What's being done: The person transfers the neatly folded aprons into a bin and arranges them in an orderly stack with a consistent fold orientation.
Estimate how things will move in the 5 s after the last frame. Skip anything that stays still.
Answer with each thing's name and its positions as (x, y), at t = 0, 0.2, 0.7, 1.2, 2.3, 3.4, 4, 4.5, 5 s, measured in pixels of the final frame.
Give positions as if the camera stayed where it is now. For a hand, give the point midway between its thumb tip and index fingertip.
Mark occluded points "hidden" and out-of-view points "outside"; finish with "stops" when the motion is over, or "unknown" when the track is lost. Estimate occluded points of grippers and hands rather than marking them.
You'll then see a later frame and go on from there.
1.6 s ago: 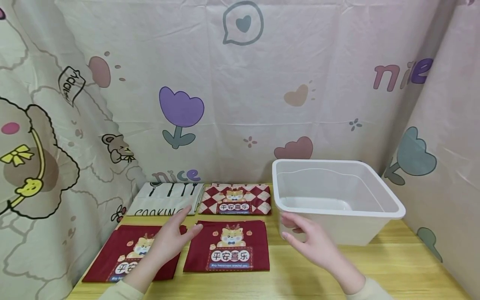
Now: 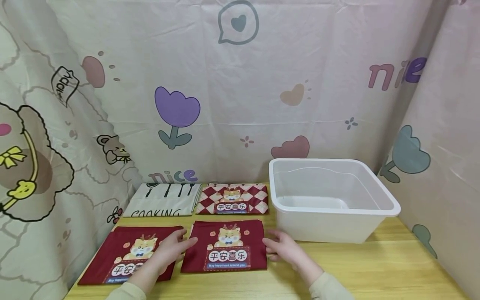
red folded apron with cartoon print: (226, 246) (226, 245) (225, 245) (225, 243) (209, 225) (241, 190) (288, 175) (316, 172) (327, 171)
left hand: (186, 236) (186, 236) (184, 235) (184, 236) (158, 217) (186, 183) (230, 167) (259, 163) (274, 162)
right hand: (262, 239) (261, 239) (260, 239) (258, 238) (245, 218) (282, 182) (330, 168) (359, 165) (366, 163)

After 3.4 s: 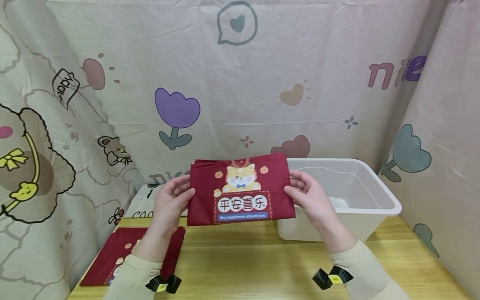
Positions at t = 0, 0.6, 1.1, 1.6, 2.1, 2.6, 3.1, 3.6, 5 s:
red folded apron with cartoon print: (241, 190) (286, 175) (314, 172) (326, 171) (327, 174) (324, 191) (315, 203) stops
left hand: (186, 184) (230, 167) (259, 163) (274, 162) (279, 166) (277, 169) (276, 169) (268, 178) (237, 198)
right hand: (282, 182) (329, 168) (359, 165) (366, 162) (367, 165) (371, 169) (360, 170) (346, 174) (293, 197)

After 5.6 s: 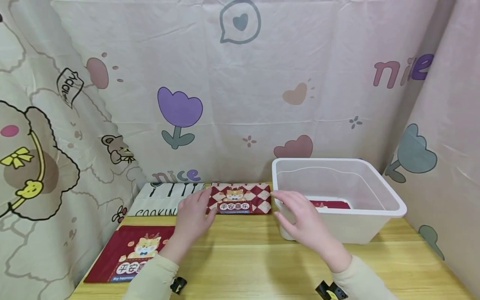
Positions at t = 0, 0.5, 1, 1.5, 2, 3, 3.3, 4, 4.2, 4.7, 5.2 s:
red folded apron with cartoon print: (138, 253) (138, 253) (138, 253) (138, 253) (157, 251) (190, 248) (205, 246) (212, 246) stops
left hand: (207, 200) (185, 209) (165, 221) (146, 238) unknown
right hand: (269, 205) (254, 220) (246, 232) (241, 234) (234, 234) (239, 234) (242, 232) (245, 232) (246, 232) (249, 232) (249, 236)

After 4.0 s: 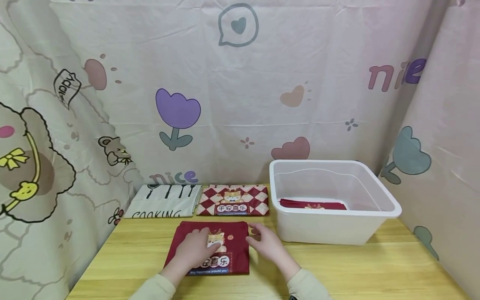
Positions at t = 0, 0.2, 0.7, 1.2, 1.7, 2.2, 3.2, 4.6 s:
red folded apron with cartoon print: (209, 247) (209, 247) (209, 247) (209, 247) (209, 247) (209, 248) (212, 246) (203, 215)
left hand: (208, 241) (199, 236) (174, 231) (165, 237) (168, 239) (170, 241) (171, 243) (155, 211)
right hand: (243, 234) (244, 233) (246, 233) (247, 237) (246, 238) (246, 238) (241, 239) (240, 207)

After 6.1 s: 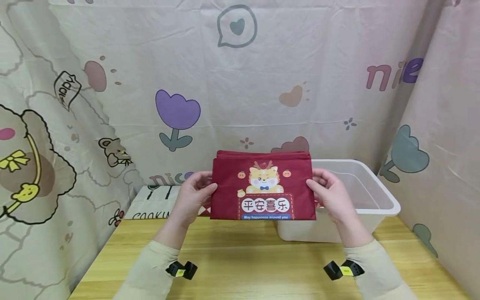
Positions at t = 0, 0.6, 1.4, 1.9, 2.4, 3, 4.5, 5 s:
red folded apron with cartoon print: (263, 186) (293, 179) (318, 169) (327, 168) (319, 194) (317, 201) stops
left hand: (210, 181) (240, 174) (268, 166) (277, 165) (276, 170) (270, 174) (235, 199) (235, 206)
right hand: (304, 178) (336, 169) (357, 158) (362, 156) unknown

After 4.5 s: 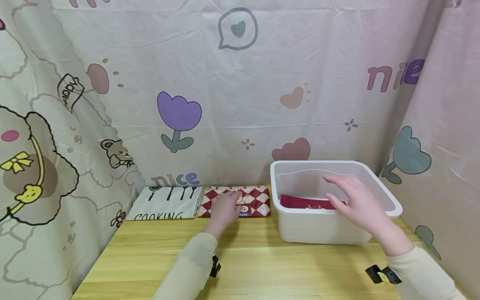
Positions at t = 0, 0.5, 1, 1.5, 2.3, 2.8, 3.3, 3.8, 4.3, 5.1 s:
red and cream checkered folded apron: (236, 202) (236, 202) (235, 201) (235, 207) (230, 225) (226, 232) (224, 237) stops
left hand: (236, 201) (236, 207) (234, 216) (234, 223) (227, 243) (224, 252) (222, 257) (206, 236) (183, 228) (177, 231)
right hand: (323, 189) (303, 199) (288, 201) (276, 202) (256, 209) (246, 222) (248, 228) (251, 228) (253, 233) (256, 234)

